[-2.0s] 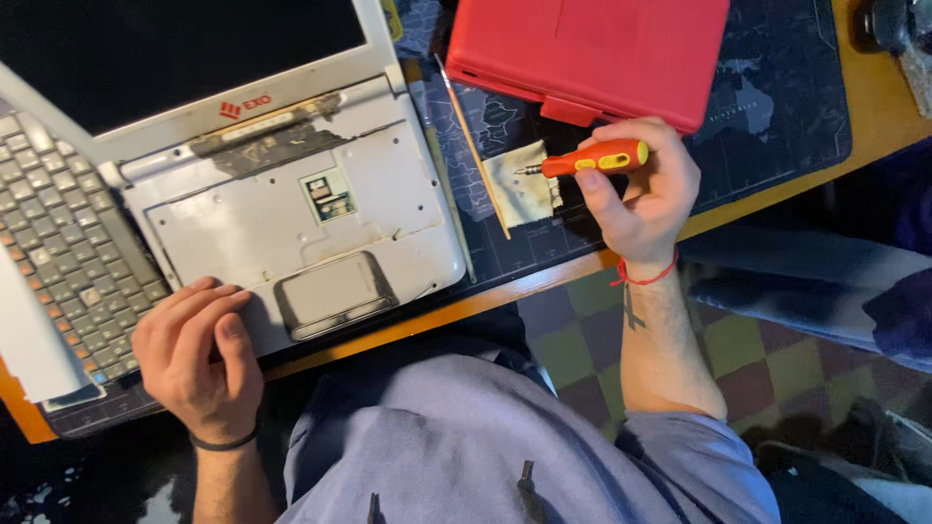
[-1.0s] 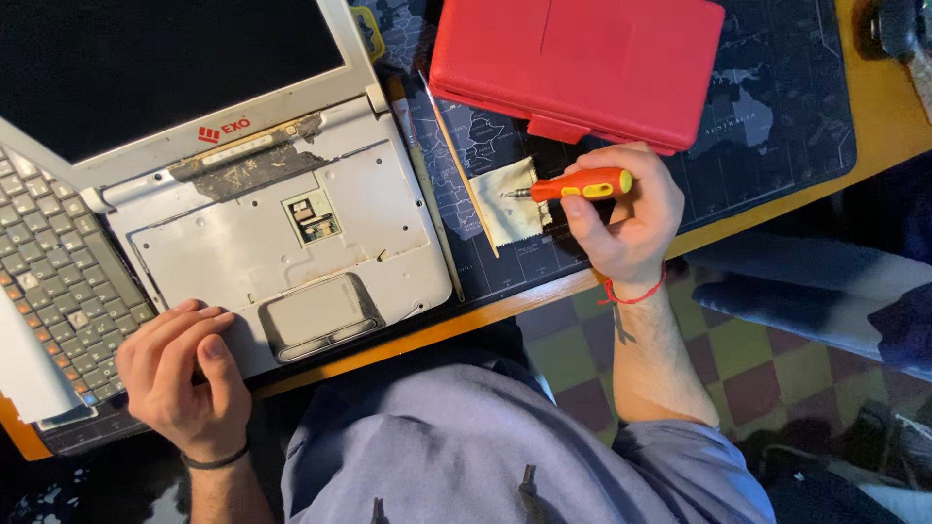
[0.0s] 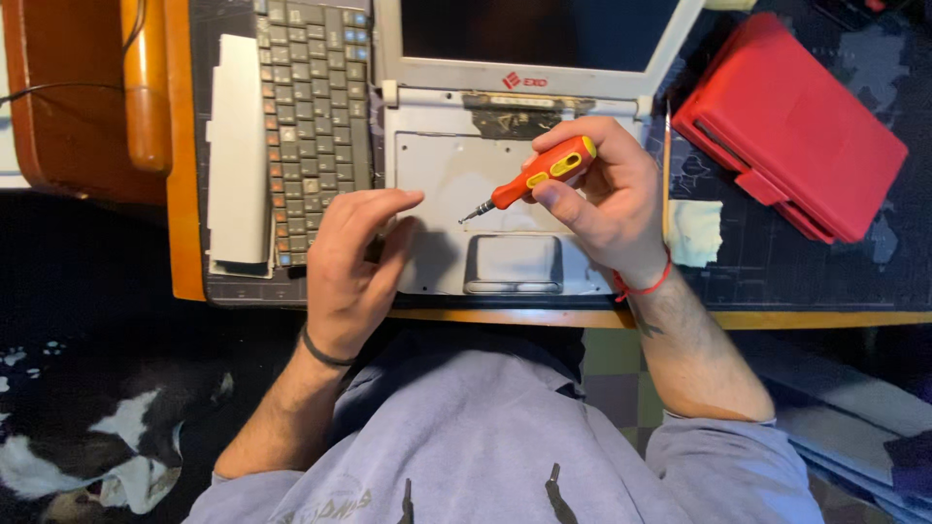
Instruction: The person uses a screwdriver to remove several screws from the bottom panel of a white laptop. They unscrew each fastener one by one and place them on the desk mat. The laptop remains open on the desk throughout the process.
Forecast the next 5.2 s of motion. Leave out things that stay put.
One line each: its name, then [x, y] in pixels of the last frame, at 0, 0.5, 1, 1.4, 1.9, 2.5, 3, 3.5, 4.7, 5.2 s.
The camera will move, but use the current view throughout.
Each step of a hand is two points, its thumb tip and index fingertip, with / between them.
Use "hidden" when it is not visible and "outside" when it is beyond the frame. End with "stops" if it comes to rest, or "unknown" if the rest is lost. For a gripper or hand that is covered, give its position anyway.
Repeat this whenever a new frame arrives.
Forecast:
red and yellow screwdriver: [540, 170] [520, 132] [542, 143] [553, 188] [549, 204] [542, 204] [552, 197] [486, 206] [437, 208] [416, 209]
metal screwdriver bit: [470, 215] [449, 191] [461, 191] [462, 207] [455, 208] [453, 203] [458, 196] [420, 216] [392, 217] [388, 217]
tiny silver screw: [460, 221] [440, 197] [449, 198] [450, 212] [445, 209] [442, 203] [445, 198] [411, 218] [387, 217] [386, 217]
left hand: [410, 222]/[418, 196] [443, 219]/[438, 193] [446, 209]/[436, 202] [445, 212]/[432, 196] [444, 215]/[425, 190] [449, 208]/[425, 185] [449, 203]/[423, 172] [385, 258]/[385, 231] [403, 269]/[404, 268] [404, 268]/[404, 266]
right hand: [535, 190]/[542, 145] [523, 137]/[521, 103] [547, 148]/[547, 110] [559, 201]/[572, 163] [549, 218]/[571, 186] [542, 225]/[564, 193] [552, 223]/[573, 183] [480, 219]/[484, 192] [433, 218]/[413, 196] [408, 222]/[379, 179]

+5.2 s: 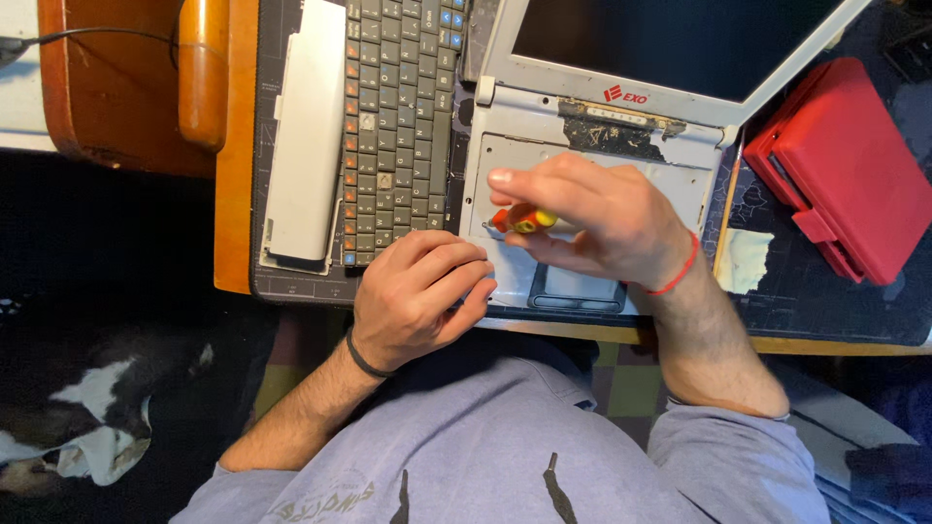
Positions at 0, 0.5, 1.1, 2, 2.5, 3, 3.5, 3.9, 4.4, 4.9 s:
red and yellow screwdriver: [520, 220] [517, 220] [529, 218] [524, 219] [523, 210] [515, 218] [532, 197] [522, 210] [525, 205] [529, 200]
right hand: [501, 230]/[491, 186] [535, 235]/[508, 202] [510, 236]/[499, 235] [516, 224]/[522, 197] [513, 216]/[518, 180] [510, 213]/[507, 189] [523, 207]/[529, 160] [514, 212]/[514, 175] [510, 233]/[493, 228] [518, 204]/[525, 163]

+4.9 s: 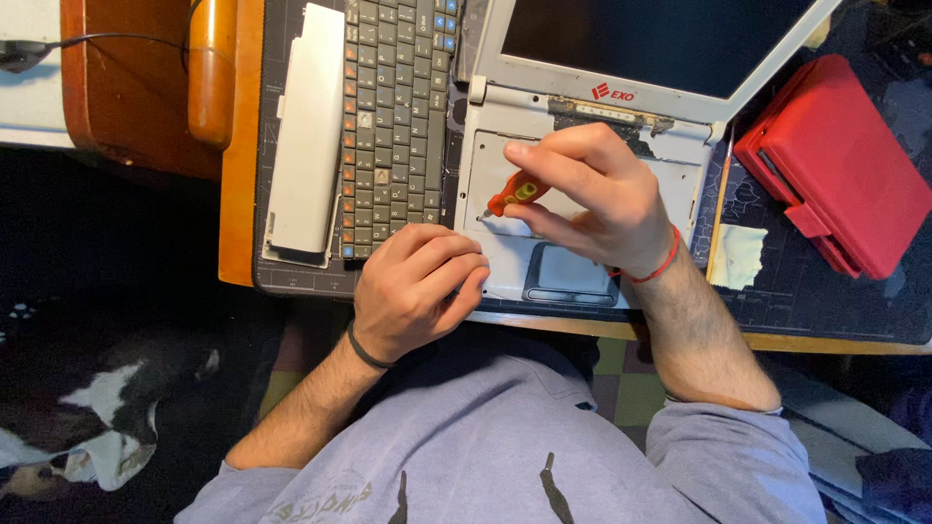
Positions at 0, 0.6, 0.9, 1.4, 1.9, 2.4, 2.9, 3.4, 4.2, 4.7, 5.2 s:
red and yellow screwdriver: [518, 191] [517, 201] [517, 203] [515, 208] [511, 192] [513, 199] [514, 203] [509, 206] [511, 210] [512, 211] [538, 185]
left hand: [481, 264]/[479, 266] [481, 264]/[480, 264] [482, 265]/[479, 265] [481, 264]/[480, 266] [482, 264]/[479, 266] [482, 264]/[479, 265] [481, 264]/[481, 264] [481, 265]/[480, 265] [482, 265]/[479, 267] [488, 258]/[486, 242] [485, 255]/[484, 241]
right hand: [509, 196]/[513, 154] [507, 205]/[510, 171] [507, 207]/[509, 171] [507, 210]/[506, 176] [511, 203]/[502, 149] [511, 212]/[503, 164] [510, 210]/[503, 167] [507, 210]/[498, 179] [509, 216]/[502, 189] [513, 215]/[503, 187] [533, 194]/[536, 147]

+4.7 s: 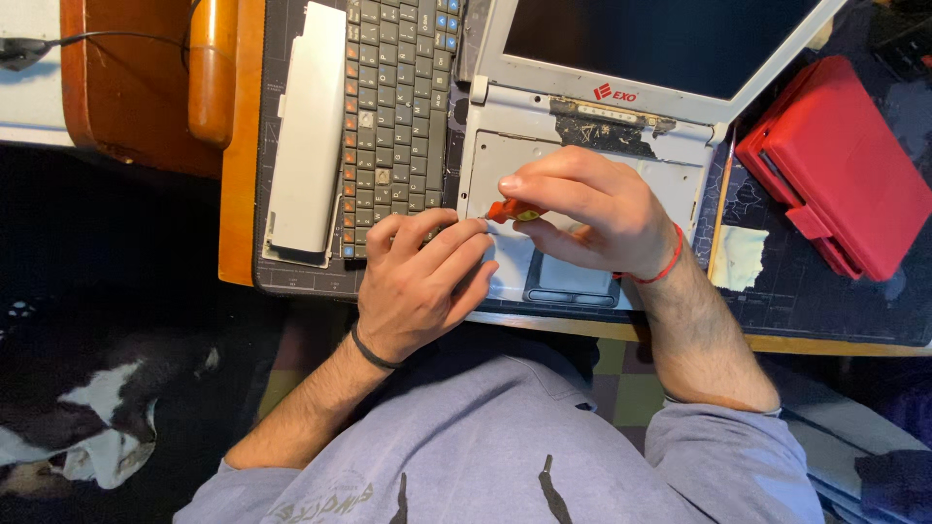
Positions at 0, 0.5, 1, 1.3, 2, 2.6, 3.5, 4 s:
red and yellow screwdriver: [514, 211] [540, 185] [570, 149] [578, 154] [593, 156] [591, 162] [580, 162] [571, 162]
metal screwdriver bit: [485, 218] [490, 208] [496, 208] [497, 210] [515, 183] [511, 183] [544, 148] [588, 136]
left hand: [489, 258]/[488, 242] [486, 255]/[485, 241] [482, 254]/[482, 237] [467, 238]/[481, 220] [499, 190]/[492, 188] [501, 187]/[494, 187] [479, 189]/[489, 163] [464, 208]/[469, 231]
right hand: [514, 215]/[505, 187] [535, 195]/[538, 147] [556, 158]/[574, 115] [559, 168]/[575, 124] [593, 166]/[600, 136] [591, 176]/[604, 145] [577, 173]/[567, 156] [569, 180]/[572, 154]

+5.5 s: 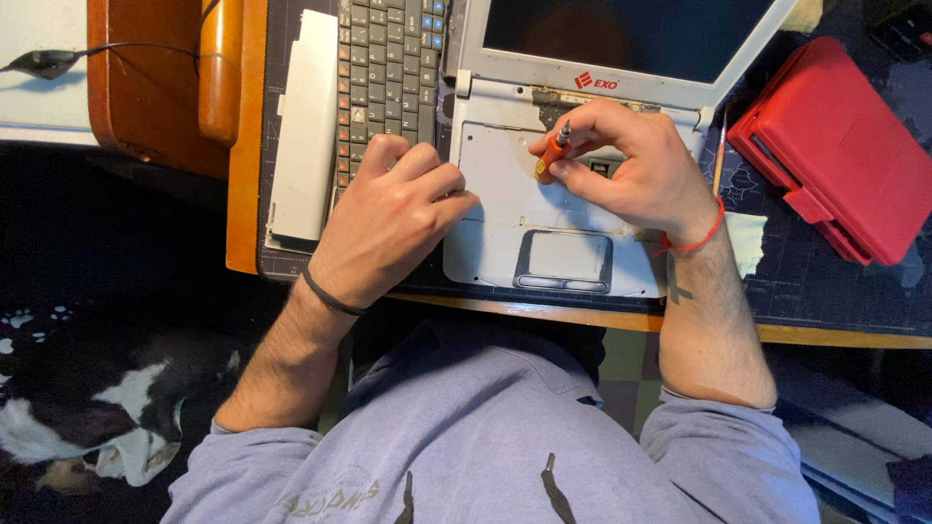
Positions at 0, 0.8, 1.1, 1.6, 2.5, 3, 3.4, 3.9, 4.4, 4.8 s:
red and yellow screwdriver: [552, 150] [546, 152] [547, 152] [546, 152] [545, 151] [545, 151] [545, 152] [555, 143] [517, 160] [516, 172]
metal screwdriver bit: [566, 124] [539, 126] [537, 130] [534, 130] [531, 131] [529, 132] [529, 133] [487, 170] [478, 196] [469, 200]
left hand: [455, 191]/[449, 207] [447, 210]/[457, 215] [444, 206]/[455, 212] [445, 213]/[455, 221] [443, 210]/[454, 218] [441, 210]/[452, 216] [436, 204]/[444, 205] [480, 259]/[474, 247] [460, 268]/[463, 254] [461, 269]/[464, 252]
right hand: [551, 169]/[550, 144] [548, 171]/[545, 142] [548, 168]/[545, 141] [550, 170]/[545, 143] [548, 172]/[541, 142] [548, 170]/[540, 143] [548, 173]/[539, 143] [544, 158]/[550, 112] [512, 185]/[531, 121] [517, 198]/[533, 136]

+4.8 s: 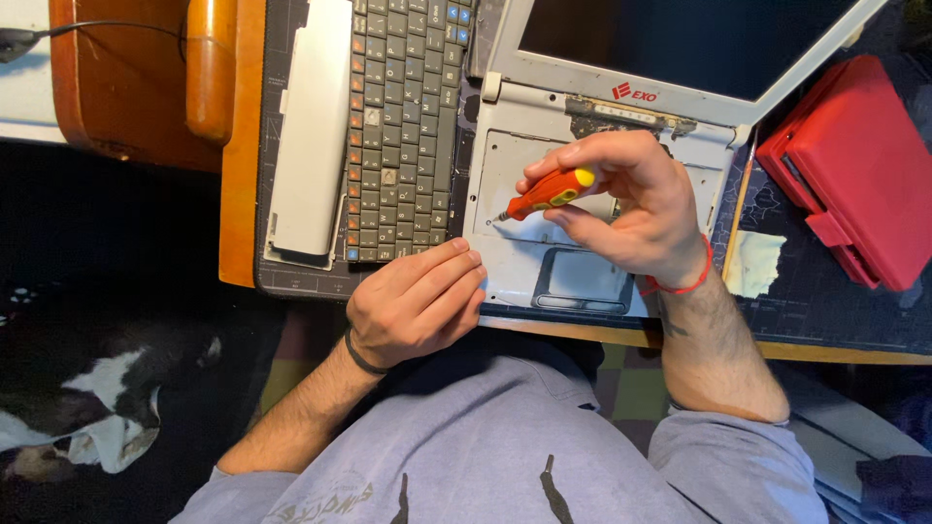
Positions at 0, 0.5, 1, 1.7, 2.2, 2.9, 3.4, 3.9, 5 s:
red and yellow screwdriver: [549, 192] [540, 198] [519, 207] [513, 212] [513, 224] [514, 216] [519, 213] [518, 201] [530, 220]
right hand: [546, 218]/[572, 157] [540, 222]/[554, 170] [524, 226]/[505, 220] [524, 255]/[506, 225] [529, 225]/[525, 212] [507, 241]/[519, 212] [513, 242]/[517, 205] [509, 228]/[512, 197] [508, 248]/[546, 217]

